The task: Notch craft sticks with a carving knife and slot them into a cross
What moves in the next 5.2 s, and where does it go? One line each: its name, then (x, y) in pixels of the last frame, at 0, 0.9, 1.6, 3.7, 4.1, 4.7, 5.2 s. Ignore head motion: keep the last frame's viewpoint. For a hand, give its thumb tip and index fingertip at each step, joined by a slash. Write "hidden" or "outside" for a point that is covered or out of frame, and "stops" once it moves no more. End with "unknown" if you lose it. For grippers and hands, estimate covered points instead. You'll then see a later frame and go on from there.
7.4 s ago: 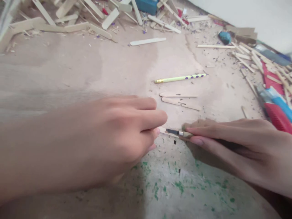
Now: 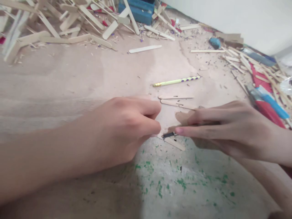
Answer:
carving knife: (179, 132) (185, 130) (185, 133) hidden (192, 134) (203, 132) (208, 123)
notched craft stick: (169, 141) (169, 133) (168, 133) (161, 127) (161, 127) (169, 129) (175, 123)
left hand: (150, 125)/(143, 144) (155, 123)/(160, 134) (151, 120)/(154, 138) outside (157, 66)/(155, 70) (154, 132)/(158, 133) (161, 118)/(159, 127)
right hand: (199, 128)/(176, 132) (212, 137)/(186, 130) (217, 157)/(187, 135) unknown

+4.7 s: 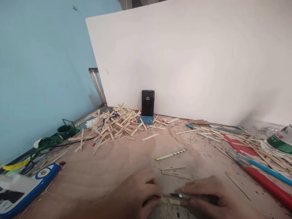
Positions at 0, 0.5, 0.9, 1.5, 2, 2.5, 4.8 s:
carving knife: (185, 196) (187, 189) (180, 192) (178, 192) (180, 192) (179, 192) (177, 191)
notched craft stick: (171, 200) (174, 192) (173, 197) (171, 197) (171, 195) (170, 195) (168, 191)
left hand: (157, 202)/(159, 203) (159, 186)/(160, 196) (157, 184)/(158, 197) (155, 184)/(158, 198) (154, 185)/(156, 200) (155, 184)/(155, 201) (158, 184)/(161, 193)
right hand: (183, 202)/(173, 198) (191, 193)/(179, 190) (187, 192)/(177, 191) (184, 195)/(173, 193) (187, 195)/(176, 187) (184, 197)/(173, 190) (183, 197)/(175, 191)

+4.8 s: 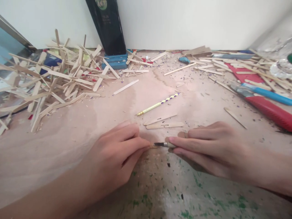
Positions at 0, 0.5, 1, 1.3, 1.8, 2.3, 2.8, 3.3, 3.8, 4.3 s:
carving knife: (171, 145) (176, 139) (177, 131) (178, 129) (181, 123) (185, 118) (188, 116) (195, 112) (200, 106) (192, 111)
notched craft stick: (159, 147) (160, 146) (163, 147) (163, 143) (164, 146) (167, 151) stops
marked craft stick: (165, 126) (165, 126) (165, 126) (165, 126) (165, 126) (165, 126) (165, 126) (152, 127) (152, 126) (149, 127)
marked craft stick: (160, 119) (160, 119) (160, 119) (160, 119) (160, 119) (160, 119) (160, 119) (149, 125) (147, 126) (145, 126)
left hand: (145, 143)/(150, 151) (144, 142)/(149, 151) (145, 143)/(149, 150) (137, 148)/(153, 150) (136, 148)/(157, 154) (136, 156)/(157, 156) (151, 151)/(161, 136) (141, 137)/(147, 133) (128, 139)/(147, 130) (134, 135)/(145, 128)
right hand: (178, 149)/(169, 144) (185, 145)/(173, 139) (181, 135)/(172, 132) (183, 130)/(173, 129) (185, 125)/(176, 123) (187, 119)/(178, 118) (192, 115)/(182, 114) (196, 113)/(188, 111) (202, 106)/(194, 104) (193, 113)/(184, 111)

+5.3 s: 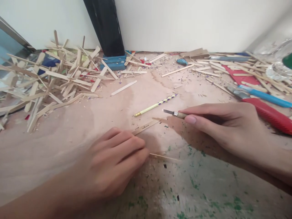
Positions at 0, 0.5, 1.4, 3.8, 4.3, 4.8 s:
carving knife: (182, 115) (178, 116) (174, 107) hidden (150, 96) (137, 119)
notched craft stick: (157, 156) (159, 163) (123, 105) (155, 147) (146, 147) (146, 148)
marked craft stick: (145, 128) (145, 128) (151, 119) (172, 161) stops
left hand: (139, 152)/(148, 157) (140, 158)/(150, 160) (121, 113)/(126, 112) (137, 146)/(145, 152) (129, 147)/(136, 159) (130, 149)/(141, 155)
right hand: (183, 118)/(176, 115) (182, 119)/(174, 115) (166, 119)/(165, 130) unknown

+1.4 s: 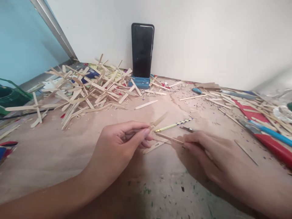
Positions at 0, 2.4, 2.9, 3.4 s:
carving knife: (195, 132) hidden (193, 127) (179, 142)
notched craft stick: (155, 123) (176, 167) (170, 165) (169, 166)
marked craft stick: (170, 139) (190, 185) stops
left hand: (151, 130)/(154, 129) (157, 163)/(163, 171) (155, 162)/(157, 176) (156, 164)/(161, 173)

